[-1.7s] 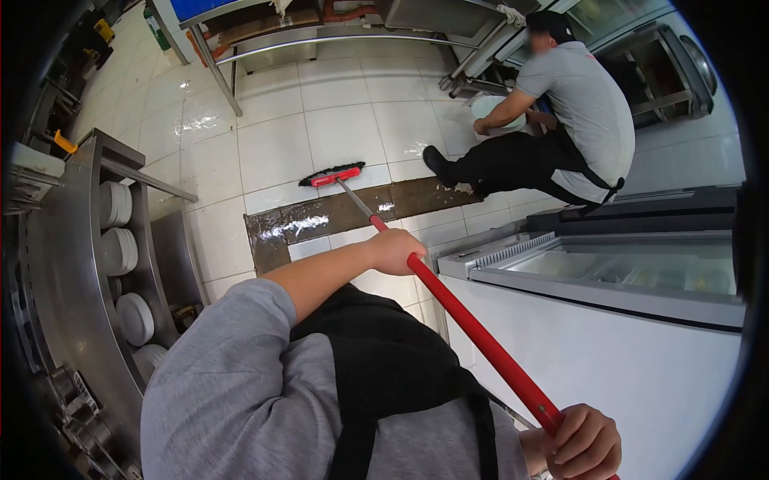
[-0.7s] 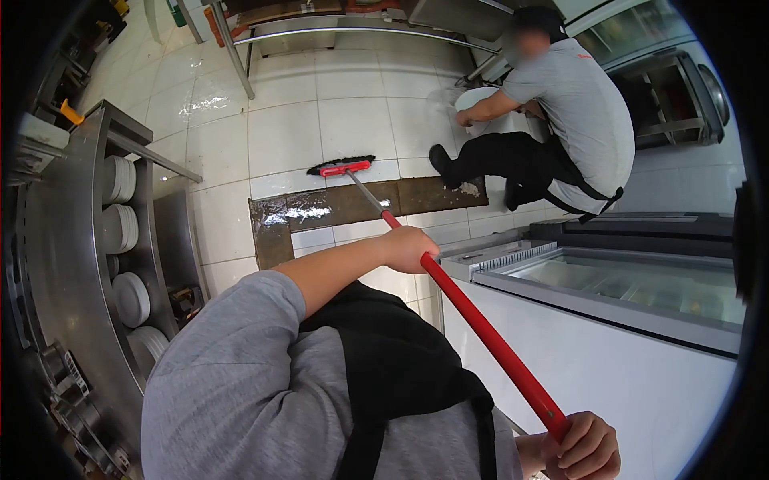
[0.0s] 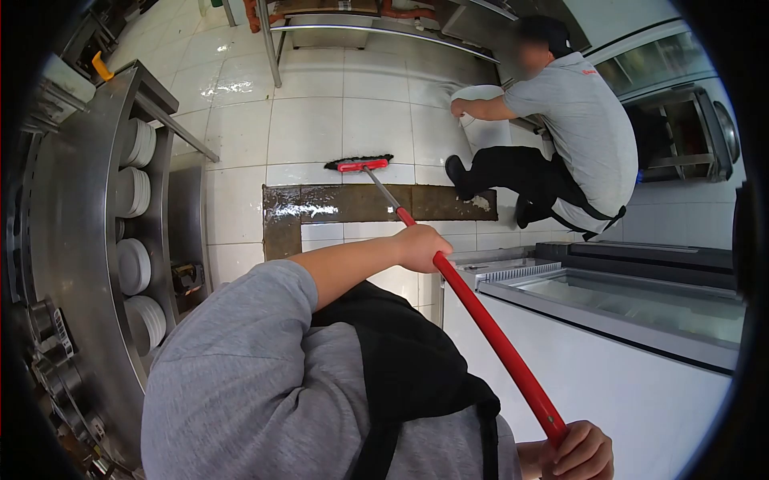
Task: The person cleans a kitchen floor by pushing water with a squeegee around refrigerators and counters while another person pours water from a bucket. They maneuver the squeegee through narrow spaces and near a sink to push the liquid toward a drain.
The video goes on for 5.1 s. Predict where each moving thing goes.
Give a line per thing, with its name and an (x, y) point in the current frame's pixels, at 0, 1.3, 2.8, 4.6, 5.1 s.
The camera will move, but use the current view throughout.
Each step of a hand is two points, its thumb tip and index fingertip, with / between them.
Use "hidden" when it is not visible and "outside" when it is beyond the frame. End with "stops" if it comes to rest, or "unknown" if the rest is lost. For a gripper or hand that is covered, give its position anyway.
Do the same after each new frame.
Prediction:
red-handled floor squeegee broom: (430, 248) (386, 129) (351, 58) (293, 374) hidden
left hand: (450, 264)/(430, 255) (398, 131)/(388, 130) (377, 80)/(363, 79) (327, 305)/(310, 314) unknown
right hand: outside (477, 240)/(470, 244) (436, 64)/(437, 88) outside/(639, 463) unknown

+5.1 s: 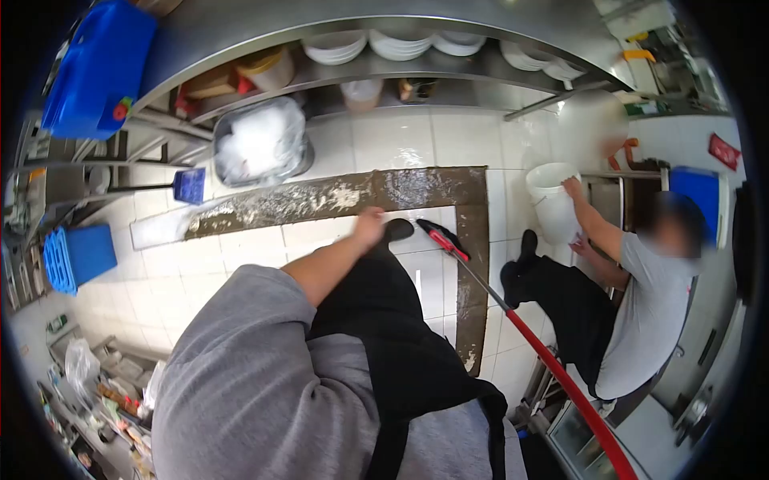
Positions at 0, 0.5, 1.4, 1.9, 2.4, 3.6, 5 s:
red-handled floor squeegee broom: hidden hidden (490, 300) (542, 287) (484, 289) (338, 208) (550, 204)
dark trash bin with clear liner and white contents: (262, 144) (247, 170) (217, 238) (221, 249) (220, 244) (232, 264) (231, 263)

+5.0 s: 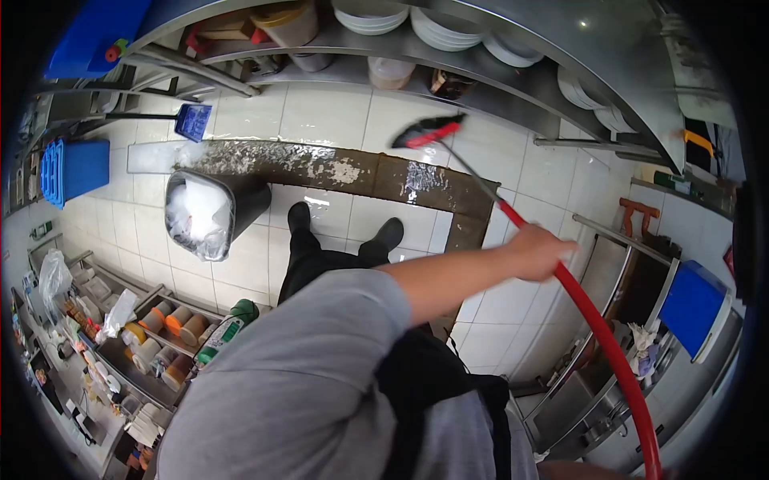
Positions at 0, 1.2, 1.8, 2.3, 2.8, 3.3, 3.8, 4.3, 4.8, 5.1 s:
red-handled floor squeegee broom: (550, 259) (559, 310) (486, 264) (542, 261) (549, 268) (536, 326) (506, 400) (544, 462) (548, 432) (494, 388)
dark trash bin with clear liner and white contents: (213, 212) (213, 212) (213, 212) (216, 178) (230, 137) (261, 111) (306, 134) stops
left hand: (558, 266)/(572, 250) (292, 249)/(293, 250) (181, 255)/(197, 253) (195, 210)/(196, 216) (201, 171)/(203, 170) (262, 138)/(265, 140) (344, 167)/(335, 149) (463, 224)/(479, 207) (575, 282)/(585, 281) (560, 363)/(565, 367)

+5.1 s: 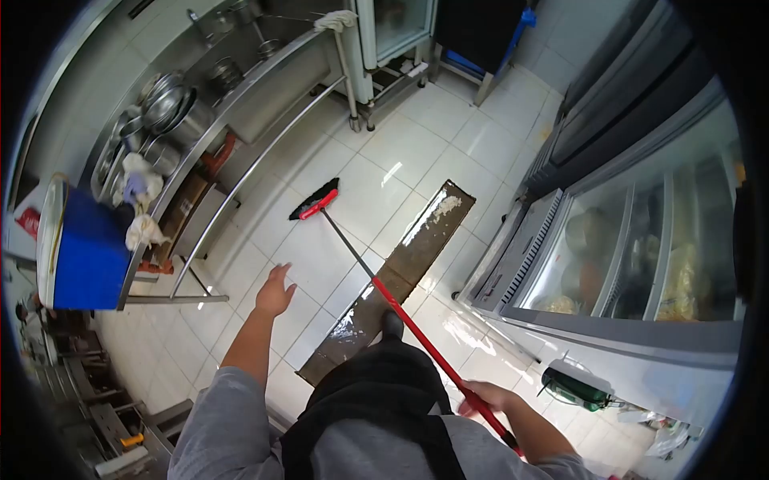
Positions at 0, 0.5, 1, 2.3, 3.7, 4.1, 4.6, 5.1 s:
red-handled floor squeegee broom: (399, 312) (394, 298) (351, 197) (337, 177) (335, 185) (366, 251) (288, 165) (343, 238)
left hand: (291, 282)/(283, 260) (238, 134)/(248, 109) (226, 121)/(245, 109) (225, 120)/(245, 109) (224, 122)/(245, 111) (223, 122)/(242, 109) stops
right hand: (462, 386)/(457, 395) (433, 359)/(440, 362) (351, 237)/(355, 243) (352, 229)/(360, 231) (350, 224)/(350, 208) (391, 310)/(396, 287) (301, 188)/(298, 175) (384, 287)/(378, 265)

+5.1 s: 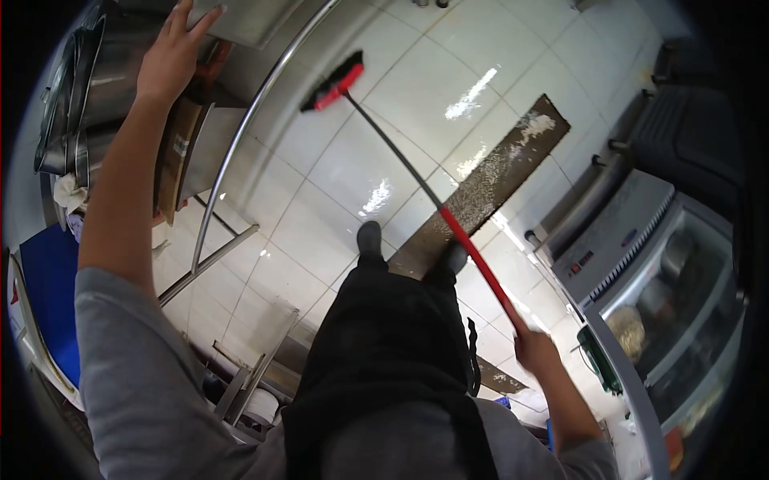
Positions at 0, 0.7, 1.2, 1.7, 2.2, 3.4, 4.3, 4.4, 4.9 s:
red-handled floor squeegee broom: (458, 232) (294, 121) (367, 186) (495, 363) (350, 32) (589, 147) (460, 410) (452, 388) (333, 113)
left hand: (190, 37)/(218, 5) (191, 45)/(209, 16) (184, 49)/(206, 17) (184, 45)/(208, 12) (185, 43)/(201, 15) (195, 47)/(199, 23) (178, 57)/(189, 30) (178, 56)/(192, 27) (181, 58)/(188, 36)
right hand: (517, 337)/(513, 302) (340, 177)/(332, 145) (409, 229)/(400, 209) (518, 454)/(523, 426) (375, 55)/(366, 40) (608, 202)/(610, 177) outside/(470, 465) (452, 475)/(469, 452) (360, 155)/(360, 125)

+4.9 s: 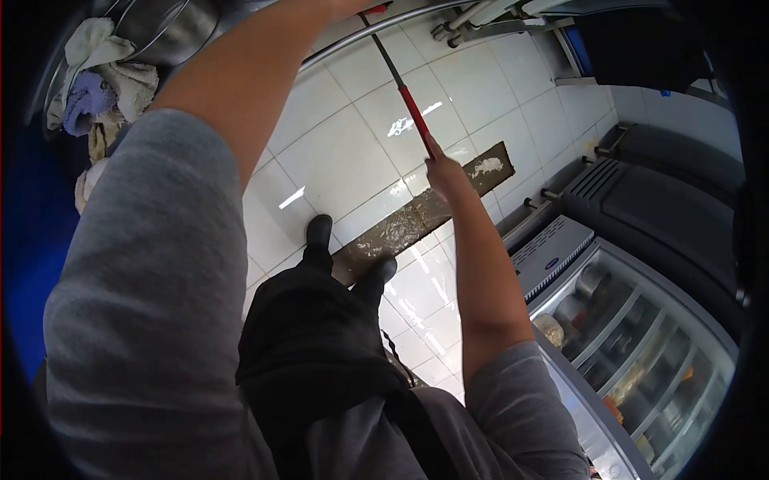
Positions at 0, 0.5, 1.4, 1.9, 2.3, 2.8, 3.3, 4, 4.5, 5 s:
red-handled floor squeegee broom: (415, 114) (442, 375) (645, 203) (633, 182) (628, 194) (649, 206) (649, 281) (641, 212) (653, 205) (679, 200)
right hand: (427, 156)/(430, 133) (445, 434)/(448, 427) (664, 235)/(664, 229) (660, 208)/(661, 206) (651, 221)/(651, 222) (674, 257)/(671, 259) (633, 467)/(642, 469) (642, 418)/(631, 420) (711, 374)/(699, 384) (713, 346)/(703, 351)

